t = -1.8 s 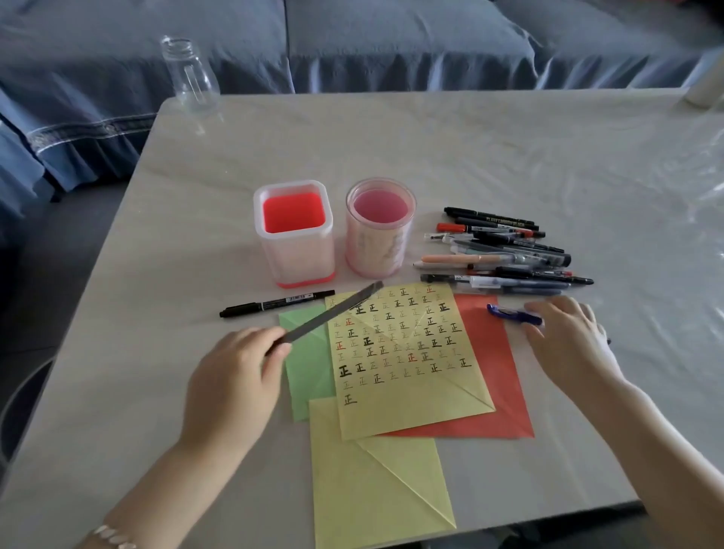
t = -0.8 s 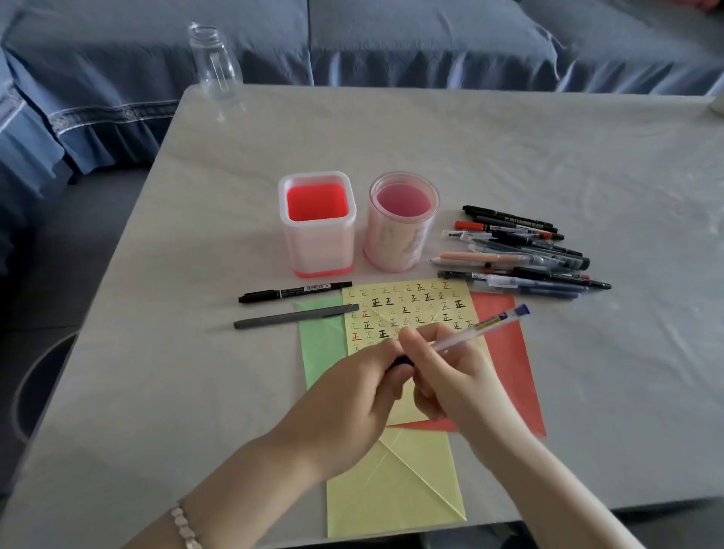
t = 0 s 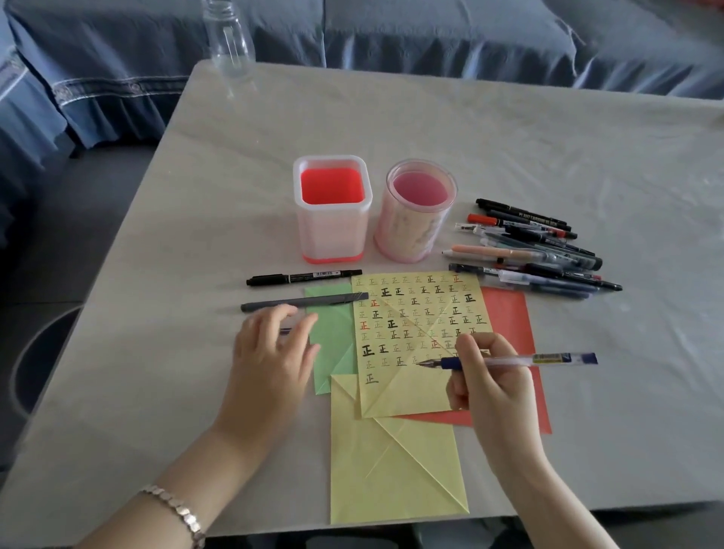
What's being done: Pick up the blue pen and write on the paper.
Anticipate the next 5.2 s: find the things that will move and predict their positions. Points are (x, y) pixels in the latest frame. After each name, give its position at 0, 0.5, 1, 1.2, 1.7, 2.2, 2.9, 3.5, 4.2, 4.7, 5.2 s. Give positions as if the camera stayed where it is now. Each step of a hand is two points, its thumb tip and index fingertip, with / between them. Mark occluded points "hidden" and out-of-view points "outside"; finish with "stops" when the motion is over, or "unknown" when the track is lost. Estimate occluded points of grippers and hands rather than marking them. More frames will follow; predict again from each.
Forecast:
blue pen with clear barrel: (509, 361) (484, 362) (464, 374) (460, 373) (457, 374) (459, 372) (458, 373) (475, 374) (523, 354) (516, 356) (506, 359)
pen cap with blue clip: (287, 331) (283, 334) (283, 334) (283, 334) (283, 334) (283, 334) (283, 334) (283, 334) (295, 333) (383, 348) (416, 358)
left hand: (308, 338)/(306, 317) (377, 425)/(388, 401) (376, 413)/(383, 396) (374, 411)/(383, 395) (368, 412)/(382, 395) (366, 411)/(382, 392) (367, 412)/(383, 393) (368, 411)/(384, 395) (303, 333)/(298, 334) (409, 359)/(396, 343) (435, 364)/(448, 355)
right hand: (462, 333)/(455, 353) (414, 328)/(425, 358) (412, 346)/(420, 381) (406, 347)/(416, 383) (407, 348)/(415, 379) (408, 355)/(418, 383) (406, 355)/(421, 383) (421, 353)/(432, 382) (451, 326)/(467, 354) (500, 312)/(459, 351) (475, 323)/(464, 354)

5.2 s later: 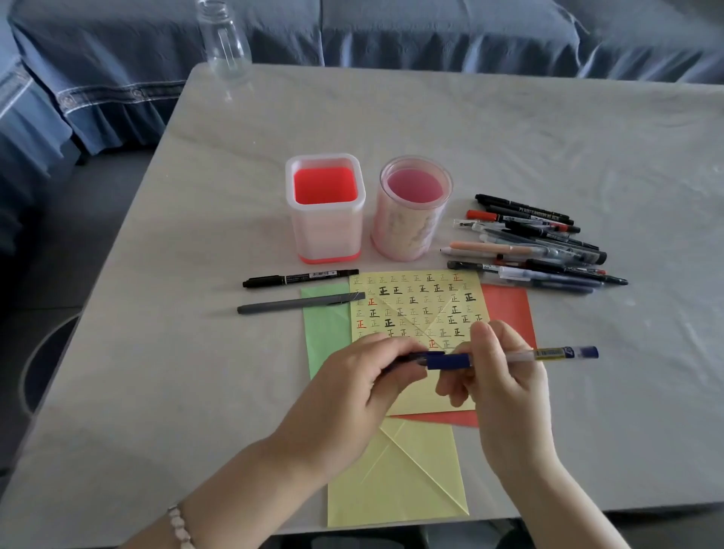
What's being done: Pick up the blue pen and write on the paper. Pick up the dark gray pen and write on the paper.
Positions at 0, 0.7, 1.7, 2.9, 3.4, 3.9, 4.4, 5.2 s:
blue pen with clear barrel: (503, 358) (358, 310) (314, 289) stops
pen cap with blue clip: (409, 359) (313, 328) (270, 297) stops
dark gray pen: (549, 278) (548, 276) (416, 307) (504, 358) (489, 365) (458, 367) stops
frosted pen cap: (514, 274) (514, 273) (358, 320) hidden (302, 341) stops
left hand: (428, 365)/(442, 355) (325, 325)/(329, 328) (376, 318)/(385, 306) (311, 339)/(312, 322) (379, 417)/(391, 395) stops
right hand: (470, 321)/(459, 353) (526, 280)/(520, 253) (426, 321)/(444, 341) (465, 330)/(445, 341) (437, 331)/(434, 358) (416, 344)/(431, 377) (409, 343)/(422, 377) (414, 348)/(424, 377)

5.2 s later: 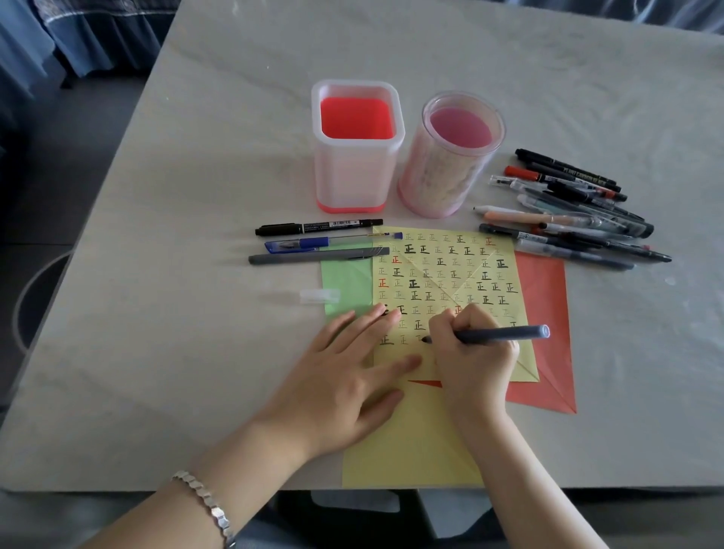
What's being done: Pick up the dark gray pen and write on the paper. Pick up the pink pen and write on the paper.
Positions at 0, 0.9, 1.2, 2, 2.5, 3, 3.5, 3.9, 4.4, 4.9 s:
dark gray pen: (488, 335) (492, 335) (516, 333) (548, 322) (547, 328) (555, 339) (346, 246) (320, 233) stops
frosted pen cap: (320, 295) (320, 295) (320, 295) (389, 301) (439, 321) hidden hidden hidden (273, 237) (273, 237)
pink pen: (539, 218) (539, 218) (539, 218) (539, 218) (539, 218) (539, 218) (526, 224) (546, 212) (535, 292) (531, 335)
left hand: (401, 385)/(413, 360) (401, 385)/(413, 360) (395, 371)/(413, 343) (412, 297)/(403, 296) (467, 330)/(476, 318) (490, 343)/(505, 360) (325, 255)/(324, 250) (360, 238)/(353, 212) (489, 309)/(472, 327) (500, 356)/(431, 373)
right hand: (443, 312)/(452, 343) (451, 316)/(463, 345) (466, 300)/(469, 334) (581, 280)/(501, 300) (549, 286)/(503, 322) (512, 324)/(506, 341) (543, 219)/(526, 198) (531, 220)/(533, 208) (475, 264)/(485, 318) (479, 321)/(500, 343)

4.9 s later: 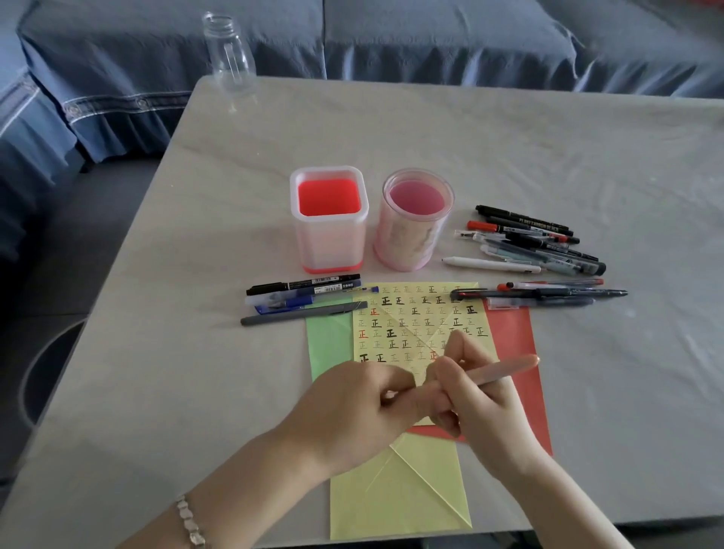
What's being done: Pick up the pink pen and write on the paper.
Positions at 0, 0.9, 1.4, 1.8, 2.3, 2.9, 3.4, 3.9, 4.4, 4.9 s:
pink pen: (481, 375) (530, 373) (478, 381) (476, 382) (477, 382) (478, 383) (479, 382) (490, 383) (520, 365) (515, 356)
clear gray pen cap with clip: (293, 352) (293, 352) (293, 352) (293, 352) (293, 352) (293, 352) (293, 352) (293, 352) (299, 354) (381, 351)
left hand: (455, 396)/(399, 416) (395, 427)/(404, 404) (396, 424)/(409, 405) (396, 425)/(407, 405) (396, 425)/(408, 404) (396, 426)/(408, 404) (396, 425)/(408, 403) (396, 426)/(410, 404) (298, 353)/(296, 332) (383, 362)/(377, 352)
right hand: (434, 365)/(454, 384) (475, 339)/(469, 369) (433, 356)/(442, 388) (432, 361)/(442, 392) (436, 360)/(445, 393) (436, 365)/(449, 396) (434, 364)/(450, 397) (443, 363)/(455, 395) (466, 333)/(476, 361) (498, 323)/(467, 346)

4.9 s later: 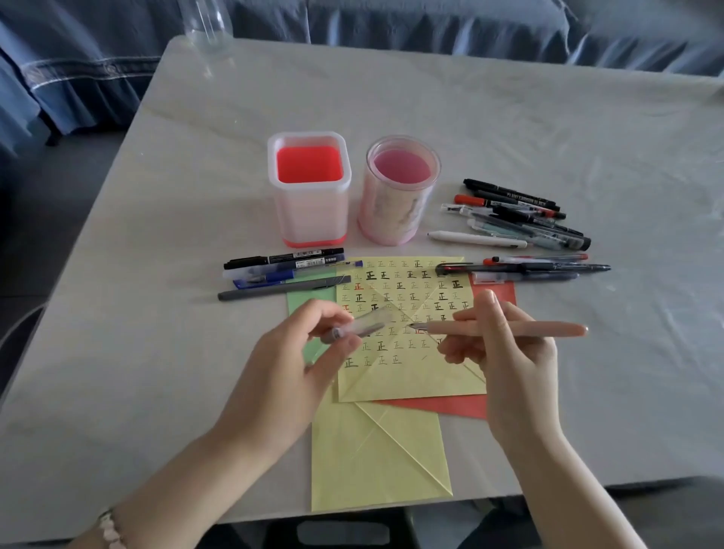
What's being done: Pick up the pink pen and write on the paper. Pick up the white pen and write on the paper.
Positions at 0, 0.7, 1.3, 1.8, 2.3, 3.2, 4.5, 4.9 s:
pink pen: (500, 328) (491, 327) (515, 316) (337, 299) (310, 266) (303, 273) stops
clear gray pen cap with clip: (362, 325) (424, 347) hidden hidden hidden (260, 283) stops
white pen with black ends: hidden hidden hidden hidden (509, 279) (465, 399) (503, 355) (480, 360)
black marker: (557, 267) (557, 267) (557, 267) (558, 270) (532, 272) (522, 306) (532, 308) (532, 308)
black marker cap: hidden hidden hidden hidden (489, 272) (516, 337) (506, 327) (506, 327)
left hand: (364, 335)/(357, 325) (462, 336)/(448, 358) (488, 327)/(475, 334) (317, 311)/(319, 304) (336, 271)/(328, 247) (411, 369)/(454, 356) (387, 407)/(400, 381) (388, 409)/(401, 381)
right hand: (483, 294)/(451, 319) (452, 306)/(471, 350) (472, 291)/(486, 328) (563, 281)/(537, 252) (491, 273)/(487, 262) (525, 347)/(497, 324) (469, 316)/(448, 346) (435, 330)/(454, 373)

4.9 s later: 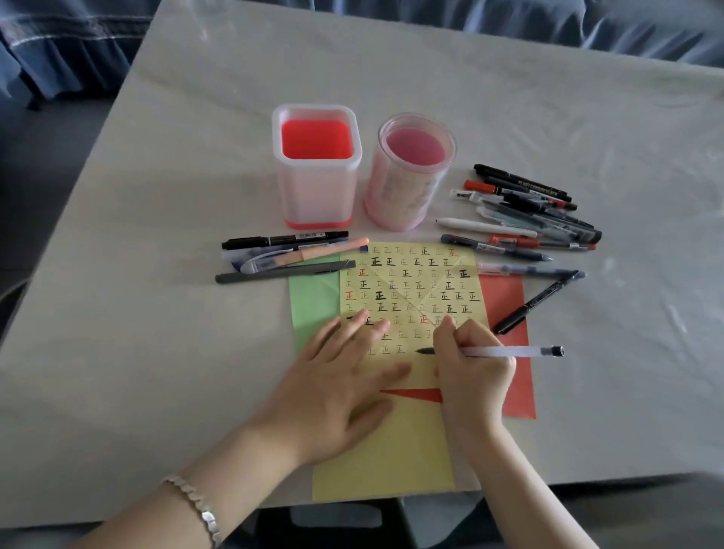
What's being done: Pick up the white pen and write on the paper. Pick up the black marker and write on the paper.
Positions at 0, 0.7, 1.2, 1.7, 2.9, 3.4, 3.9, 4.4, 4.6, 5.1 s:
white pen with black ends: (492, 351) (489, 352) (492, 352) (489, 349) (470, 306) (302, 229) (296, 225) stops
black marker: (539, 301) (539, 301) (539, 301) (539, 301) (539, 301) (541, 301) (525, 304) (483, 292) (499, 303) (568, 317)
black marker cap: (510, 320) (510, 320) (510, 320) (510, 320) (510, 320) (510, 321) (465, 313) (431, 315) (405, 309) (348, 298)
left hand: (391, 396)/(405, 368) (392, 397)/(403, 370) (391, 395)/(402, 369) (391, 395)/(402, 369) (435, 323)/(433, 302) (283, 251)/(296, 231) (438, 287)/(424, 246) (445, 309)/(465, 308) (465, 323)/(463, 343) (363, 298)/(354, 307)
right hand: (441, 318)/(461, 363) (446, 318)/(454, 362) (446, 328)/(454, 364) (442, 324)/(455, 363) (435, 321)/(443, 259) (541, 328)/(505, 291) (499, 309)/(486, 294) (456, 275)/(458, 277) (437, 282)/(460, 326) (523, 286)/(506, 293)

